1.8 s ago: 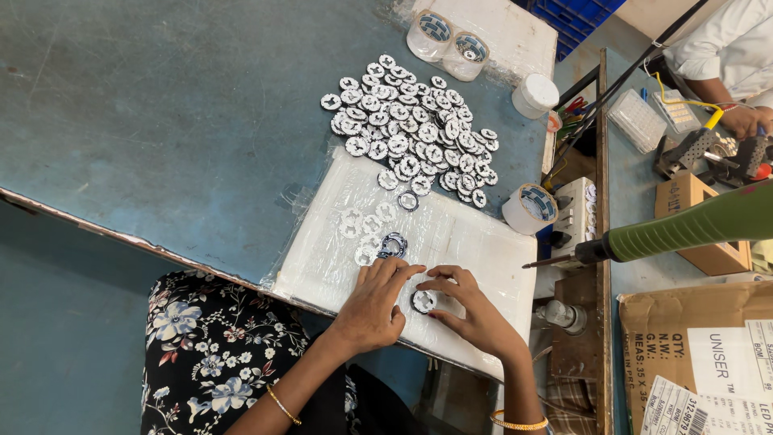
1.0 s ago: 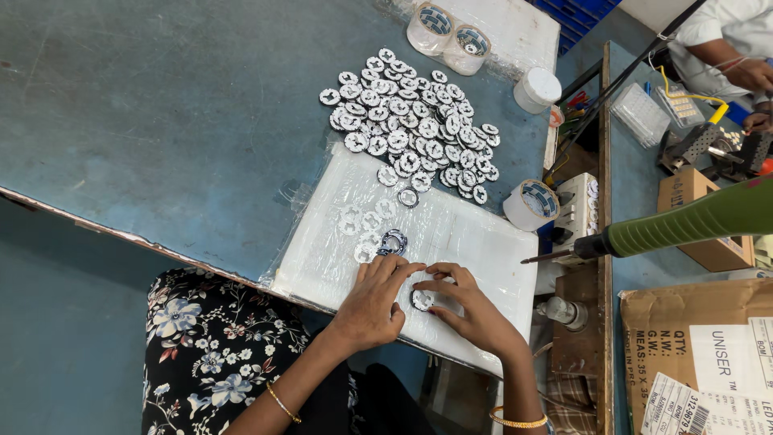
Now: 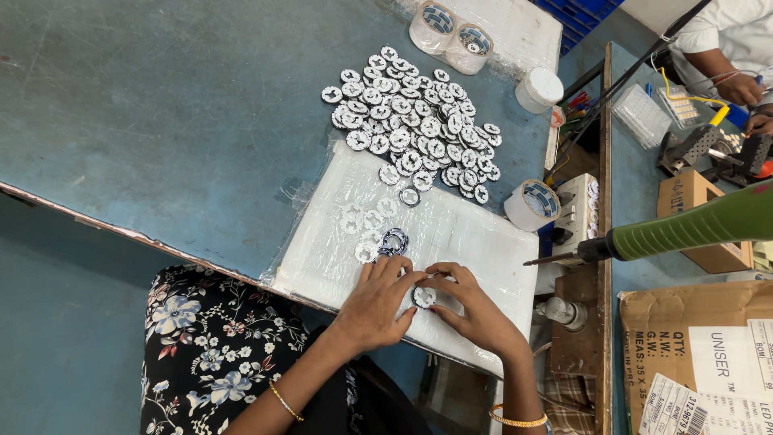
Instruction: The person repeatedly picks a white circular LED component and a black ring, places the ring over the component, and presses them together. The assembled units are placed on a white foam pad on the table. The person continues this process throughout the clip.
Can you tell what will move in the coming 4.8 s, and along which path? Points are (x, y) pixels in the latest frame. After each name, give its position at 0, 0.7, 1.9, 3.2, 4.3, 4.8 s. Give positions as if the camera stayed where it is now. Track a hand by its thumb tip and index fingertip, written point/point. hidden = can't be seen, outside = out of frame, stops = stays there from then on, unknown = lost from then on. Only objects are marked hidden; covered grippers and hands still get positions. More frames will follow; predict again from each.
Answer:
white round LED component: (424, 296) (425, 298) (423, 297) (418, 295) (442, 225) hidden
black ring: (423, 296) (424, 298) (422, 297) (418, 293) (442, 225) hidden
left hand: (412, 313)/(419, 272) (410, 303)/(413, 283) (406, 296)/(413, 283) (413, 295)/(409, 286) (409, 273)/(405, 260) (400, 274)/(402, 265)
right hand: (431, 314)/(421, 284) (421, 314)/(428, 287) (419, 312)/(428, 292) (424, 294)/(420, 293) (451, 230)/(448, 222) (455, 241)/(460, 225)

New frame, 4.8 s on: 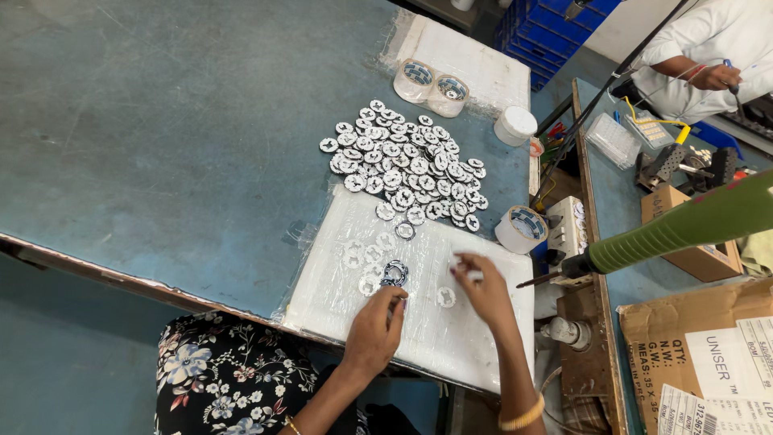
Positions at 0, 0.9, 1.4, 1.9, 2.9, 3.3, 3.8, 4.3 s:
white round LED component: (446, 297) (444, 297) (454, 301) (441, 306) (431, 319) (424, 324) (415, 329) (415, 328)
black ring: hidden (383, 290) (385, 287) (419, 330) stops
left hand: (402, 305)/(403, 296) (390, 308)/(382, 292) (383, 281)/(377, 272) (411, 320)/(404, 321) (411, 352)/(408, 315) (417, 352)/(408, 313) (414, 363)/(409, 309) (416, 363)/(411, 310)
right hand: (453, 268)/(456, 253) (436, 305)/(447, 287) (446, 304)/(459, 292) (450, 321)/(451, 315) (431, 337)/(436, 310) (424, 342)/(430, 315) (413, 347)/(424, 318) (414, 347)/(425, 318)

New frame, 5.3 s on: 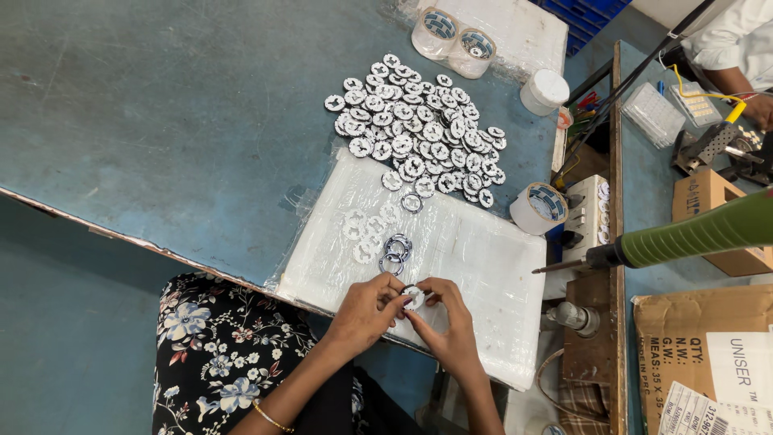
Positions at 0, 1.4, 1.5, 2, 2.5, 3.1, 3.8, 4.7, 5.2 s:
white round LED component: (413, 297) (440, 219) (431, 202) (426, 188) stops
black ring: (412, 296) (440, 219) (431, 202) (426, 188) stops
white round LED component: (390, 213) (390, 213) (390, 213) (390, 213) (415, 236) (450, 272) (458, 299) stops
black ring: hidden hidden hidden (394, 263) (389, 262) (407, 292) (407, 295) (412, 300) (414, 301)
left hand: (409, 299)/(402, 299) (405, 282)/(404, 284) (406, 281)/(403, 281) (395, 281)/(388, 256) (397, 281)/(388, 264) (399, 284)/(399, 287) (402, 313)/(405, 277) (418, 319)/(412, 285) (406, 316)/(413, 288)
right hand: (410, 314)/(421, 286) (444, 222)/(444, 224) (435, 201)/(435, 201) (407, 233)/(403, 216) (438, 270)/(433, 248) (456, 278)/(449, 271) (449, 316)/(463, 291) stops

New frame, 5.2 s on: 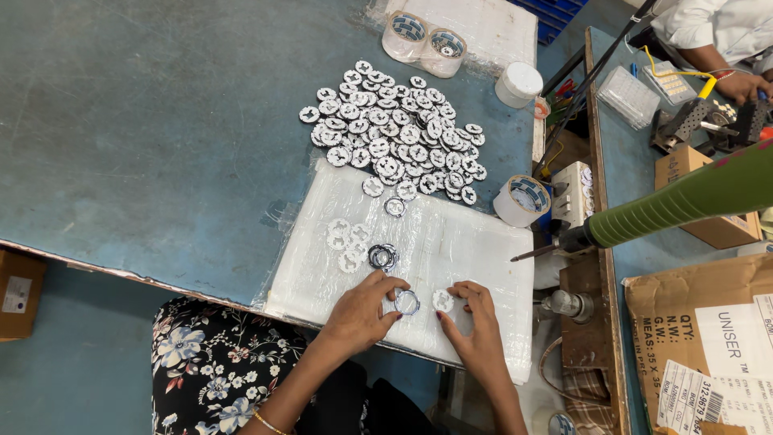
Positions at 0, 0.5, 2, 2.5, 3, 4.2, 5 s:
white round LED component: (442, 301) (413, 300) (413, 304) (410, 305) (411, 305) (430, 178) hidden
black ring: (407, 302) (408, 301) (413, 304) (412, 305) (412, 303) (432, 178) hidden
left hand: (401, 318)/(406, 290) (404, 320)/(404, 290) (401, 317)/(407, 291) (403, 302)/(402, 290) (402, 304)/(397, 301) (398, 272)/(398, 275) (372, 267)/(362, 243)
right hand: (440, 316)/(451, 290) (412, 317)/(421, 287) (409, 319)/(424, 287) (407, 319)/(422, 294) (421, 305)/(421, 296) (437, 175)/(436, 170) (402, 270)/(407, 239)

